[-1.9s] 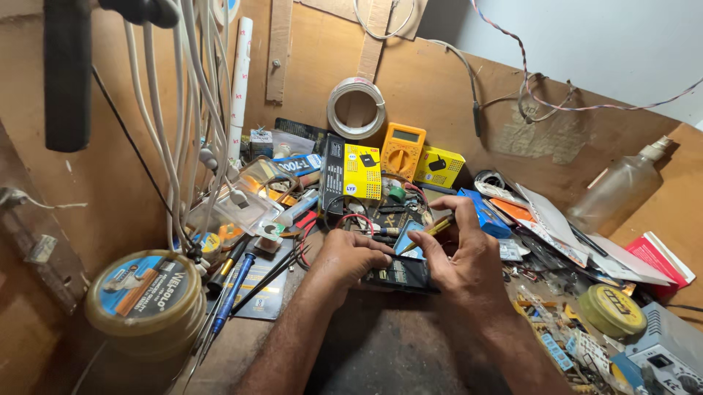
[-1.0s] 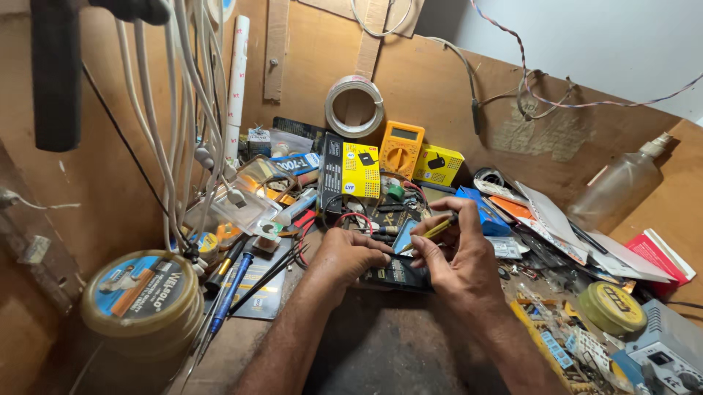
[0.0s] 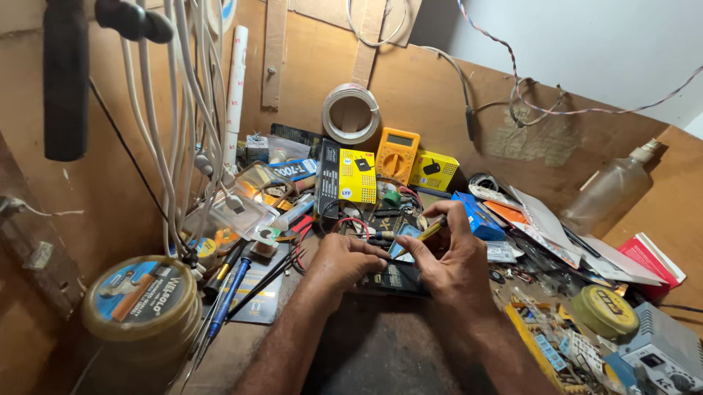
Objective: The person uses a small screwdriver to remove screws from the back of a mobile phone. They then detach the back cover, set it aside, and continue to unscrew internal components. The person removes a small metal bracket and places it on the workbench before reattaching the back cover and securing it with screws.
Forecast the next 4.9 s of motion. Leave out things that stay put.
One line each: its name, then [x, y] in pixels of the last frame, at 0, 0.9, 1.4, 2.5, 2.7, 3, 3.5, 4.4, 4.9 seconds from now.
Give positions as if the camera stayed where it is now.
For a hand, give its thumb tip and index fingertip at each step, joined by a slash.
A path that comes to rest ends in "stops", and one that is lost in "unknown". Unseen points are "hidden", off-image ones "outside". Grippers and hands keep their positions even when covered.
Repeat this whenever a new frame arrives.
small yellow screwdriver: [429, 230] [430, 232] [428, 231] [425, 231] [428, 231] [428, 233] [427, 232] [430, 229] [492, 246]
keypad mobile phone body: [394, 278] [395, 278] [393, 279] [393, 279] [393, 277] [393, 278] [393, 278] [393, 276] [386, 223]
left hand: [383, 266]/[386, 259] [382, 266]/[386, 260] [382, 267]/[387, 260] [384, 264]/[388, 258] [383, 266]/[387, 259] [382, 266]/[386, 259] [382, 266]/[386, 260] [386, 263]/[389, 259] [375, 221]/[382, 215]
right hand: [402, 240]/[428, 217] [402, 241]/[430, 218] [400, 239]/[429, 215] [403, 244]/[424, 213] [403, 237]/[428, 216] [402, 241]/[428, 213] [401, 241]/[428, 214] [406, 238]/[432, 213] [484, 237]/[498, 238]

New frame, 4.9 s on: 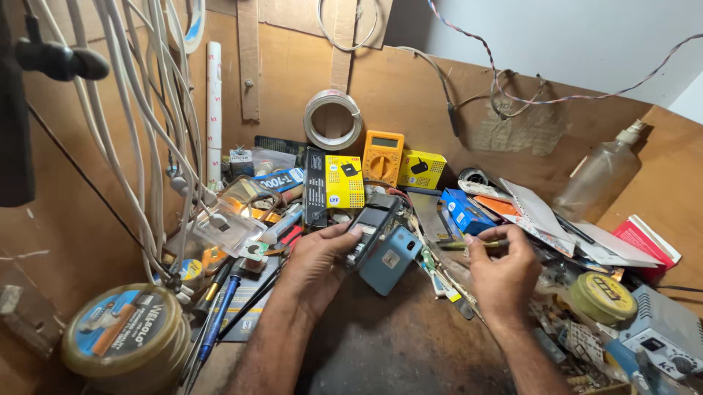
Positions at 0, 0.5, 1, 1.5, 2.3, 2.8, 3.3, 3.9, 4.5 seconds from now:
keypad mobile phone body: [369, 232] [355, 231] [359, 232] [379, 248] [387, 256] [389, 255] [394, 241] [394, 245] [402, 243]
light blue phone back cover: [390, 261] [389, 262] [411, 246] [393, 246] [400, 254] [403, 253] [410, 240] [412, 244] hidden
left hand: [358, 230]/[366, 223] [337, 215]/[357, 211] [345, 226]/[354, 204] [367, 238]/[380, 223] [386, 249]/[391, 228] [368, 218]/[379, 216] [371, 200]/[385, 202] [369, 201]/[382, 196] [404, 226]/[384, 206]
right hand: [468, 237]/[482, 236] [397, 259]/[421, 285] [423, 248]/[432, 254] [378, 262]/[389, 241] [398, 270]/[411, 247] [385, 288]/[409, 251] [412, 263]/[403, 264] [420, 257]/[412, 256] [424, 258]/[416, 244]

